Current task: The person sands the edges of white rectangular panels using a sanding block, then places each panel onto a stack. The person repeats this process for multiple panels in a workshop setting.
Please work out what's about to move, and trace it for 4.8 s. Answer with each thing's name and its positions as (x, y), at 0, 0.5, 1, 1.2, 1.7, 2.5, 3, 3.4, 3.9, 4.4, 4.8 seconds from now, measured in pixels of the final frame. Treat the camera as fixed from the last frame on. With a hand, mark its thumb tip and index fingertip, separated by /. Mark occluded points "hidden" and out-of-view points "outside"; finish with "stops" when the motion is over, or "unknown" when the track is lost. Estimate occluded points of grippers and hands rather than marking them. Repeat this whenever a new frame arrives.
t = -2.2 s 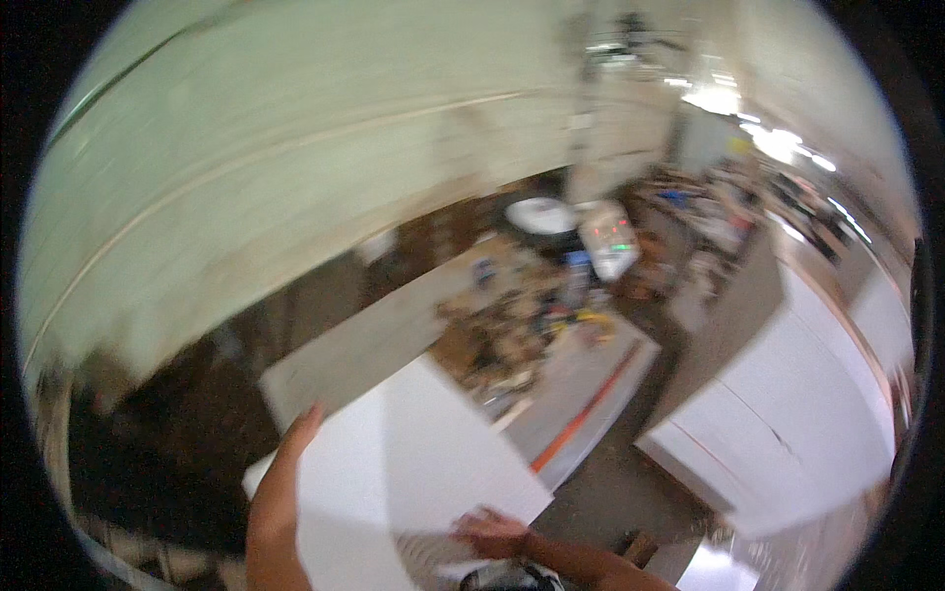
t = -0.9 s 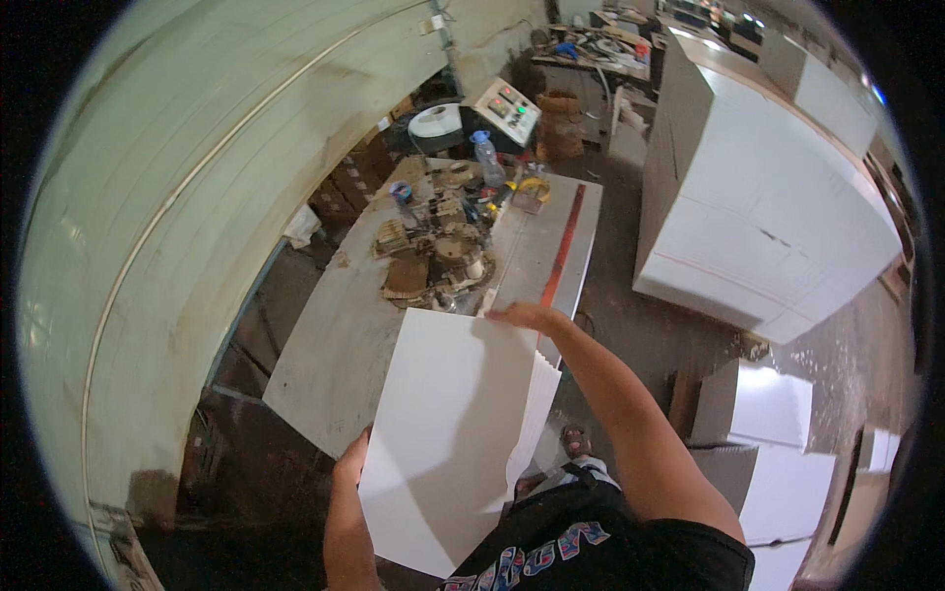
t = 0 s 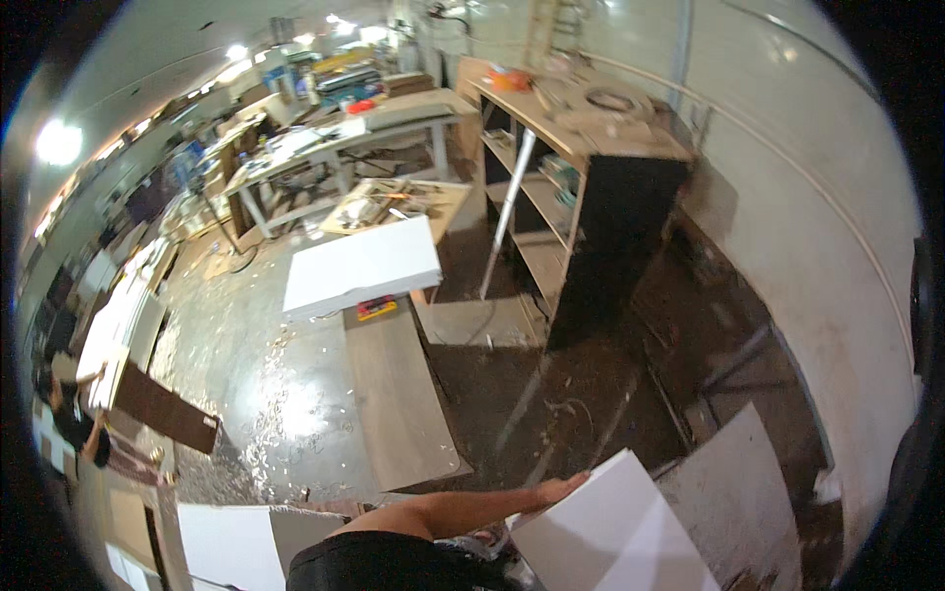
stack of white panels: (613, 539) (546, 534) (536, 528) (529, 527) (420, 461) (368, 394) (385, 424) (396, 443) stops
white notched panel: hidden hidden hidden hidden hidden hidden (385, 416) (398, 454) (438, 536) (551, 583) outside
left hand: (597, 485)/(597, 494) (508, 525)/(512, 509) (518, 520)/(519, 501) (506, 509)/(508, 490) (355, 432)/(364, 424) (294, 425)/(307, 424) (298, 402)/(296, 395) (300, 476)/(292, 474) outside (478, 546)/(481, 537) outside/(565, 589)
right hand: (658, 503)/(668, 491) (576, 469)/(588, 447) (548, 465)/(559, 439) (518, 459)/(530, 431) (414, 364)/(430, 340) (337, 204)/(354, 187) (400, 366)/(418, 344) (421, 565)/(424, 552) outside/(443, 584) outside outside

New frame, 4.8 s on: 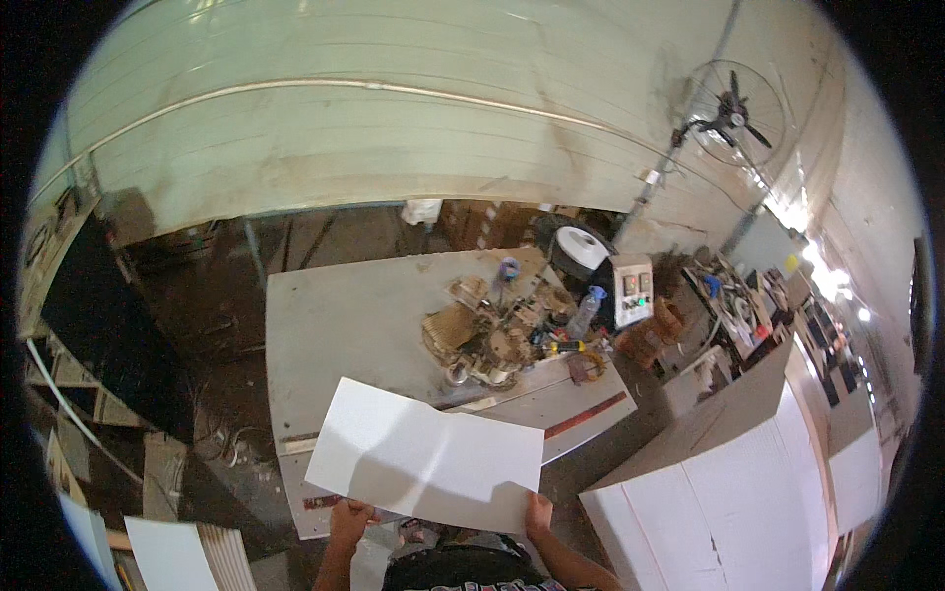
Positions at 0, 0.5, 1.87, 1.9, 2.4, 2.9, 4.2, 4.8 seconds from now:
white notched panel: (428, 458) (426, 455) (546, 442) (545, 442) (523, 442) (491, 449) (401, 456) (381, 456)
left hand: (368, 504)/(365, 508) (340, 456)/(316, 442) (489, 464)/(471, 465) (488, 465)/(471, 466) (456, 469)/(444, 476) (418, 472)/(407, 480) (398, 473)/(385, 469) (294, 473)/(267, 469)
right hand: (528, 491)/(521, 498) (515, 490)/(514, 491) (621, 457)/(625, 442) (621, 457)/(624, 442) (605, 449)/(608, 433) (584, 464)/(591, 447) (501, 521)/(505, 475) (480, 522)/(478, 475)

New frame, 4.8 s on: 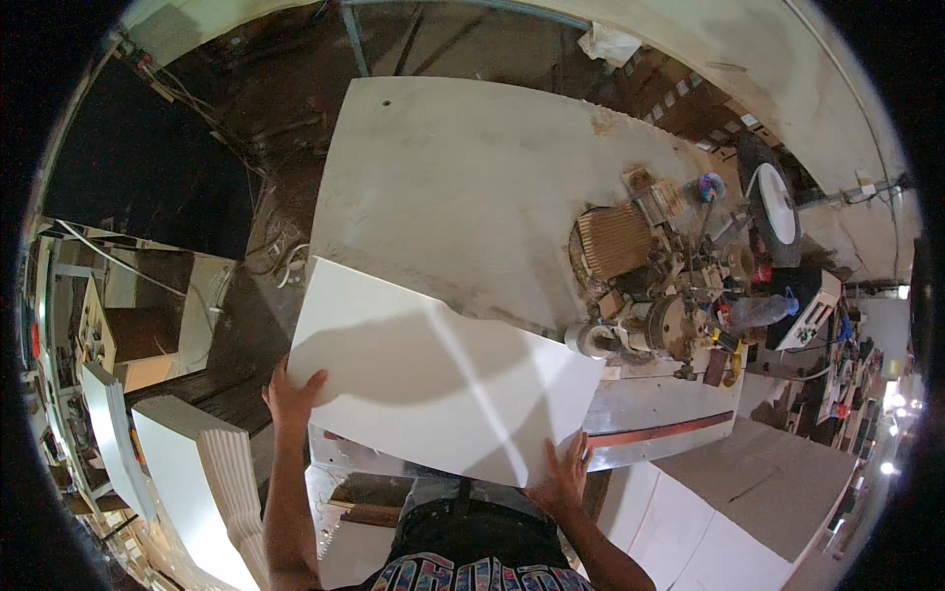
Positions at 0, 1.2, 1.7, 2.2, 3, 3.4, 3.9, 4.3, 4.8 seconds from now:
white notched panel: (443, 377) (389, 289) (427, 501) outside outside outside outside stops
left hand: (324, 373)/(293, 357) (258, 322)/(249, 329) (377, 548)/(370, 536) outside outside outside (547, 582)/(552, 573) stops
right hand: (519, 490)/(547, 440) (569, 375)/(574, 352) (567, 468)/(568, 425) outside outside outside (524, 562)/(511, 547) (524, 562)/(510, 558) (525, 559)/(516, 551)

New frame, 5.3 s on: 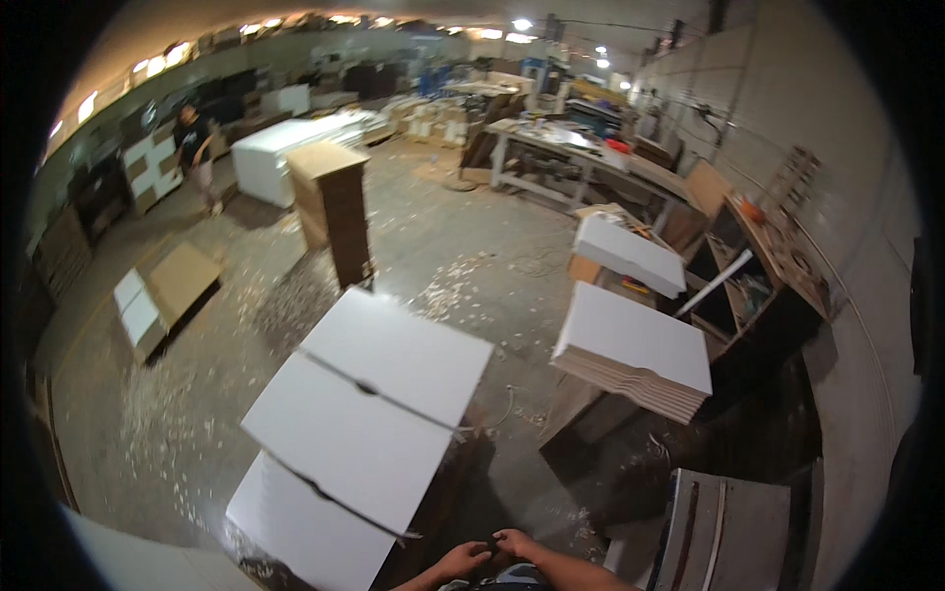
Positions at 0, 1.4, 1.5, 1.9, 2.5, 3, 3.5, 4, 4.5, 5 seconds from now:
white notched panel: (638, 335) (643, 343) (644, 344) (630, 356) (646, 439) (676, 554) (678, 573) (665, 575) outside outside
left hand: (489, 551)/(484, 546) (615, 298)/(607, 274) (613, 299)/(604, 275) (570, 332)/(559, 307) (620, 416)/(610, 415) (681, 526)/(674, 517) (669, 544)/(666, 533) (701, 513)/(721, 494) (680, 540)/(695, 514) outside/(664, 585)
right hand: (494, 544)/(491, 536) (605, 405)/(601, 405) (599, 406)/(594, 406) (592, 393)/(584, 396) (643, 520)/(638, 513) outside/(632, 590) outside outside outside outside

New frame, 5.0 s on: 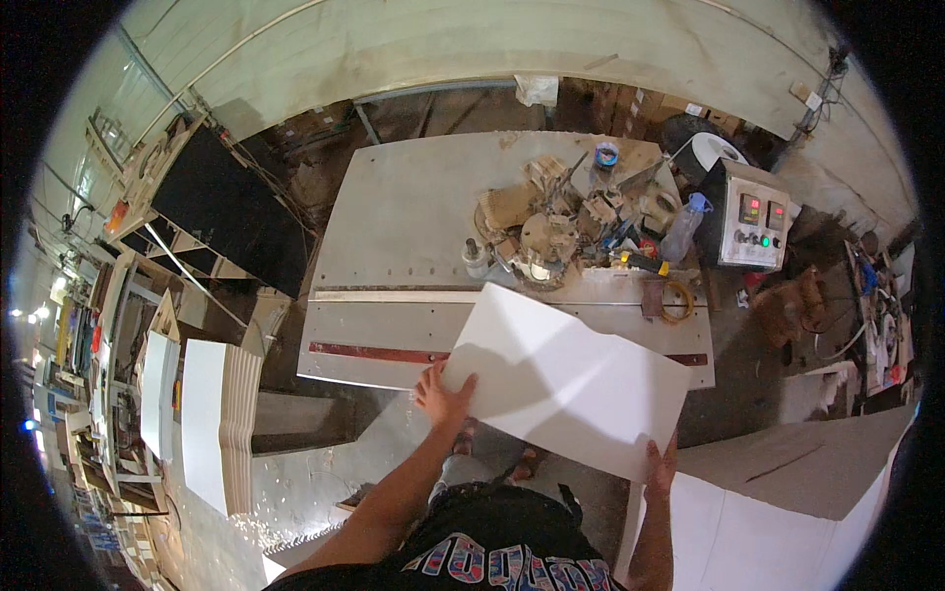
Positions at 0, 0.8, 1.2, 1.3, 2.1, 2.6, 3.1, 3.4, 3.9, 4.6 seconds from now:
white notched panel: (565, 380) (563, 365) (535, 358) (526, 356) (466, 342) (438, 332) (411, 322) (393, 316) (380, 312) (366, 272)
left hand: (474, 379)/(441, 363) (477, 372)/(439, 364) (447, 357)/(412, 351) (439, 354)/(405, 348) (467, 367)/(442, 352) (429, 352)/(404, 338) (396, 341)/(365, 327) (347, 324)/(311, 312) (309, 316)/(287, 313) (287, 302)/(284, 317)
right hand: (651, 442)/(667, 425) (655, 416)/(675, 398) (631, 415)/(655, 395) (624, 417)/(649, 397) (543, 430)/(590, 395) (504, 439)/(545, 387) (472, 427)/(511, 374) (454, 421)/(492, 366) (424, 402)/(461, 349) (475, 288)/(491, 272)

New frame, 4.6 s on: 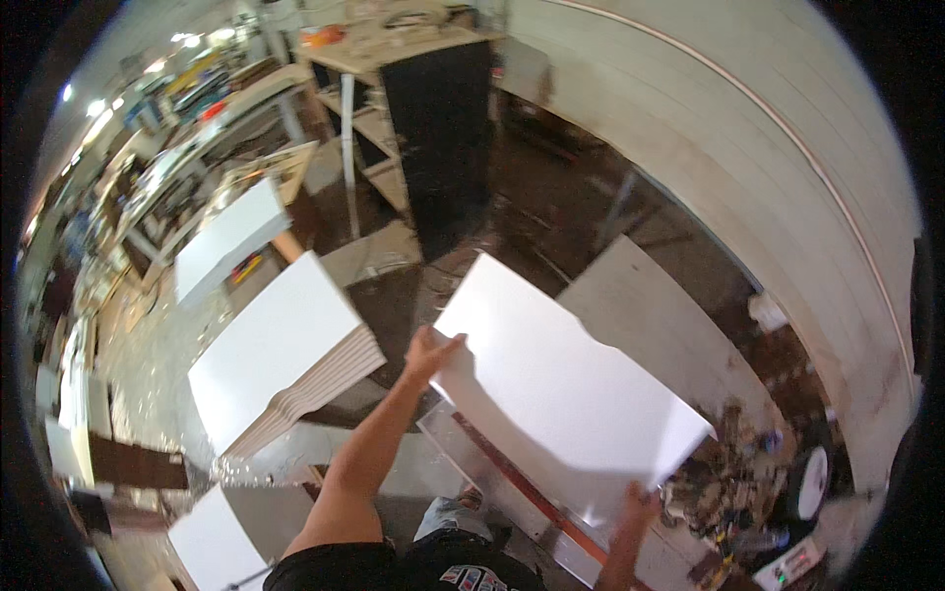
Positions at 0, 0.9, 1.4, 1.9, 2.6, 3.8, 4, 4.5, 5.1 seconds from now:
white notched panel: (564, 392) outside outside outside outside outside outside outside outside
left hand: (460, 338)/(438, 335) outside outside outside outside outside outside outside outside
right hand: (629, 485)/(646, 476) outside outside outside outside outside outside outside outside

